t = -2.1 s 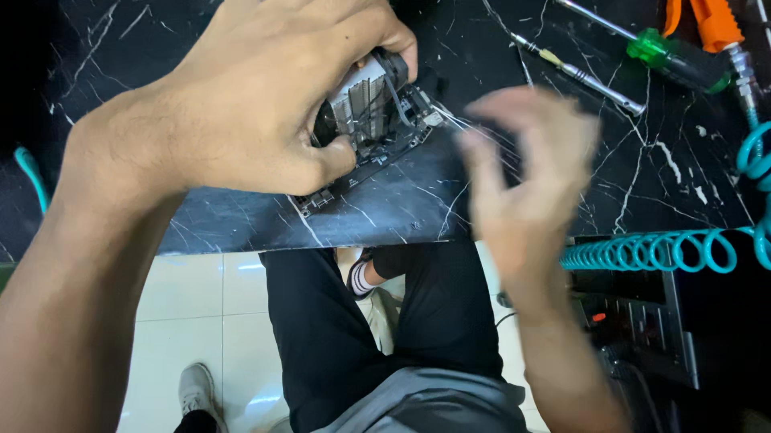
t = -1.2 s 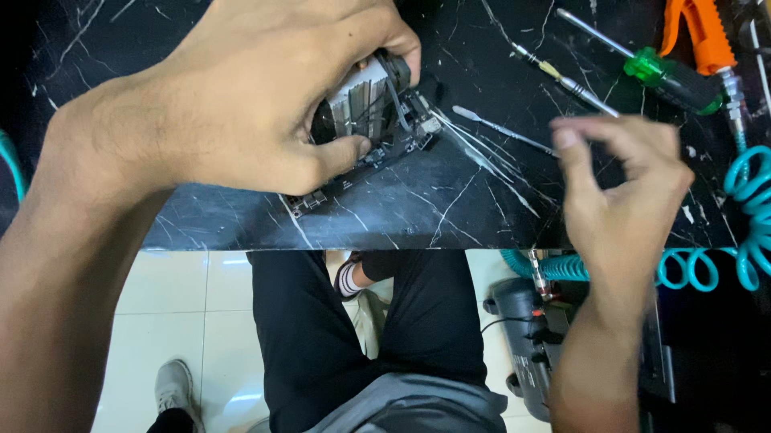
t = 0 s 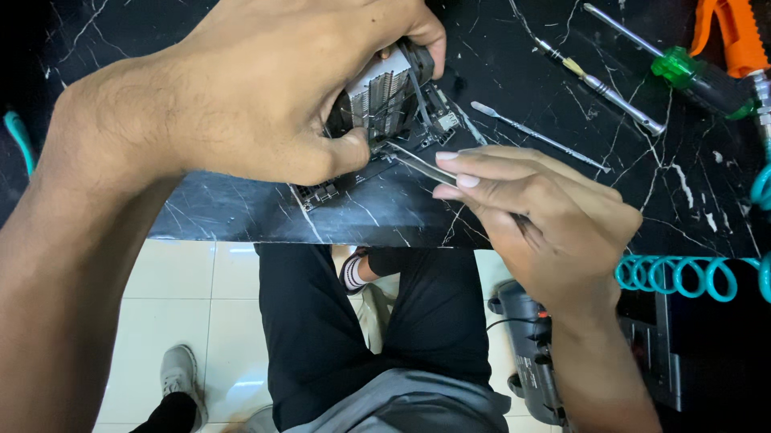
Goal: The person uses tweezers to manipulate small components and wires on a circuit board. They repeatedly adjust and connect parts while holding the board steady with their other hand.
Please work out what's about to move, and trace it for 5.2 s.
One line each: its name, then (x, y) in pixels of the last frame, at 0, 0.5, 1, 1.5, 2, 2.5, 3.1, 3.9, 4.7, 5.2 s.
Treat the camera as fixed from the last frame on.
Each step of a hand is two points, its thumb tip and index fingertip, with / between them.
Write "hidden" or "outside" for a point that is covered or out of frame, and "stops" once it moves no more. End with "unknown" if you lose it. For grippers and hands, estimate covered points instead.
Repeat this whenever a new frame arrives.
metal tweezers: (455, 183) (469, 160) (459, 167) (449, 151) (442, 145) (443, 149) (474, 189) (434, 193) (476, 130) (476, 165)
left hand: (341, 140)/(421, 66) (351, 129)/(418, 67) (342, 146)/(419, 69) (339, 144)/(418, 67) (335, 144)/(413, 72) (335, 144)/(411, 71) (339, 147)/(415, 72) (346, 144)/(420, 68) (374, 141)/(417, 70) (336, 142)/(418, 66)
right hand: (431, 198)/(465, 185) (455, 151)/(487, 167) (442, 168)/(453, 162) (441, 149)/(455, 142) (442, 148)/(448, 129) (438, 150)/(450, 142) (462, 174)/(491, 198) (366, 158)/(427, 193) (380, 141)/(434, 183) (390, 157)/(453, 201)

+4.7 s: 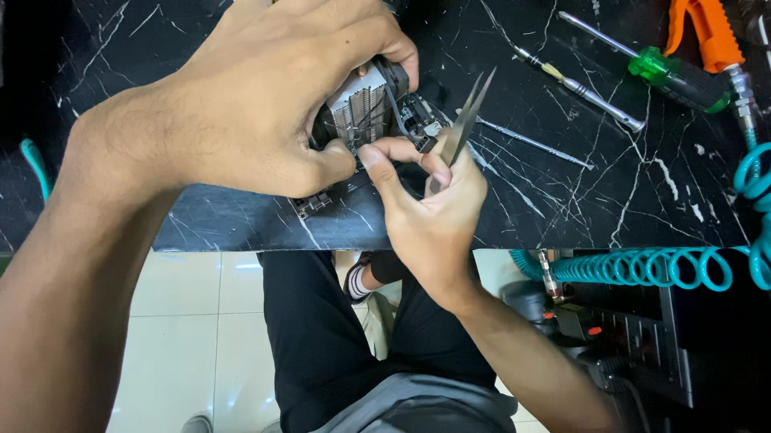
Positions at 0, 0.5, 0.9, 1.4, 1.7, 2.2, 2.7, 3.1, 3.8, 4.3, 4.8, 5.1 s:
metal tweezers: (458, 135) (458, 167) (448, 163) (439, 164) (439, 171) (439, 170) (442, 164) (446, 164) (446, 171) (446, 163) (456, 153) (456, 151)
left hand: (362, 150)/(398, 83) (328, 152)/(399, 80) (328, 142)/(393, 82) (333, 151)/(399, 78) (331, 157)/(396, 82) (336, 155)/(396, 82) (337, 152)/(399, 80) (341, 154)/(400, 78) (335, 152)/(398, 81) (333, 154)/(398, 81) (339, 149)/(401, 80) (339, 145)/(403, 81)
right hand: (370, 150)/(422, 187) (379, 164)/(439, 202) (376, 157)/(398, 174) (370, 155)/(381, 161) (373, 156)/(401, 195) (376, 153)/(404, 193) (374, 153)/(422, 202) (373, 154)/(430, 204) (375, 152)/(421, 203) (372, 151)/(425, 200) (375, 150)/(429, 190) (376, 148)/(430, 189)

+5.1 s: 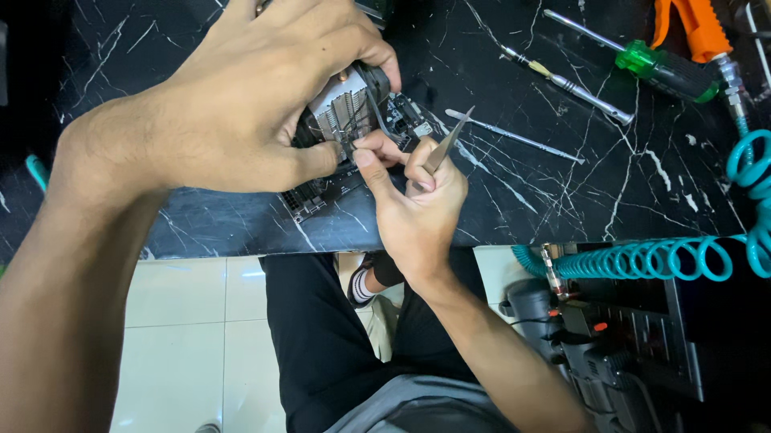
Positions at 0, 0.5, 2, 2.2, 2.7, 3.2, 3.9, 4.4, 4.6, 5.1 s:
metal tweezers: (441, 150) (433, 179) (442, 175) (425, 165) (412, 153) (408, 150) (406, 151) (407, 155) (405, 152) (403, 145)
right hand: (363, 151)/(418, 188) (366, 152)/(407, 202) (465, 181)/(441, 194) (424, 168)/(430, 157) (407, 152)/(420, 149) (413, 141)/(416, 147) (410, 148)/(414, 153) (409, 154)/(417, 159) (413, 151)/(415, 151) (416, 135)/(405, 137)

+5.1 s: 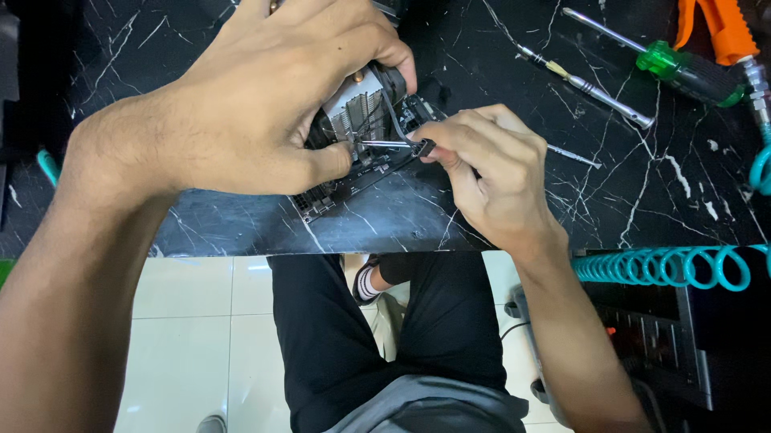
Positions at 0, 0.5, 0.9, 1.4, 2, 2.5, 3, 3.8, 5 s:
metal tweezers: (416, 146) (418, 141) (423, 135) (421, 134) (425, 140) (425, 138) (417, 127) (421, 131) (416, 117)
left hand: (331, 156)/(396, 85) (331, 158)/(396, 82) (339, 148)/(398, 81) (328, 159)/(393, 85) (336, 157)/(396, 80) (345, 157)/(398, 77) (332, 152)/(400, 81) (340, 147)/(398, 69) (344, 146)/(397, 86)
right hand: (430, 135)/(418, 137) (426, 138)/(413, 132) (424, 131)/(410, 127) (428, 134)/(412, 128) (437, 134)/(423, 134) (436, 127)/(420, 128) (419, 127)/(409, 124) (428, 125)/(418, 121) (417, 115)/(409, 110)

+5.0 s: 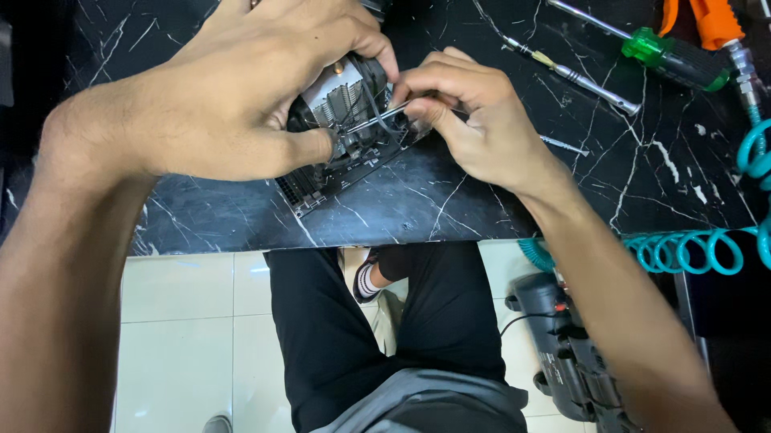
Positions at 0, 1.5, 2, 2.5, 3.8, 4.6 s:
metal tweezers: (400, 109) (425, 160) (404, 176) (400, 176) (404, 173) (399, 169)
left hand: (329, 139)/(379, 78) (342, 116)/(390, 39) (334, 126)/(392, 38) stops
right hand: (400, 107)/(394, 102) (425, 179)/(447, 180) (396, 180)/(420, 181) (390, 179)/(411, 181) (408, 174)/(423, 178) (399, 169)/(412, 172)

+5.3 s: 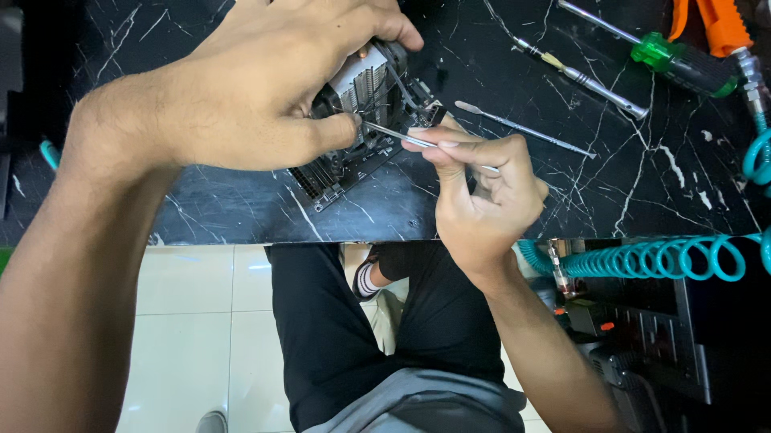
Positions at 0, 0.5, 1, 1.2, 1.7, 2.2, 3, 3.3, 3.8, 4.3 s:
metal tweezers: (430, 147) (429, 137) (414, 160) (413, 164) (414, 182) (467, 158) hidden hidden hidden hidden
right hand: (432, 142)/(452, 154) (439, 133)/(459, 141) (426, 156)/(431, 170) (423, 163)/(438, 175) (428, 176)/(440, 187) (454, 153)/(468, 154) (382, 134)/(392, 123) (381, 125)/(386, 125) (369, 130)/(386, 126) (368, 127)/(368, 128)

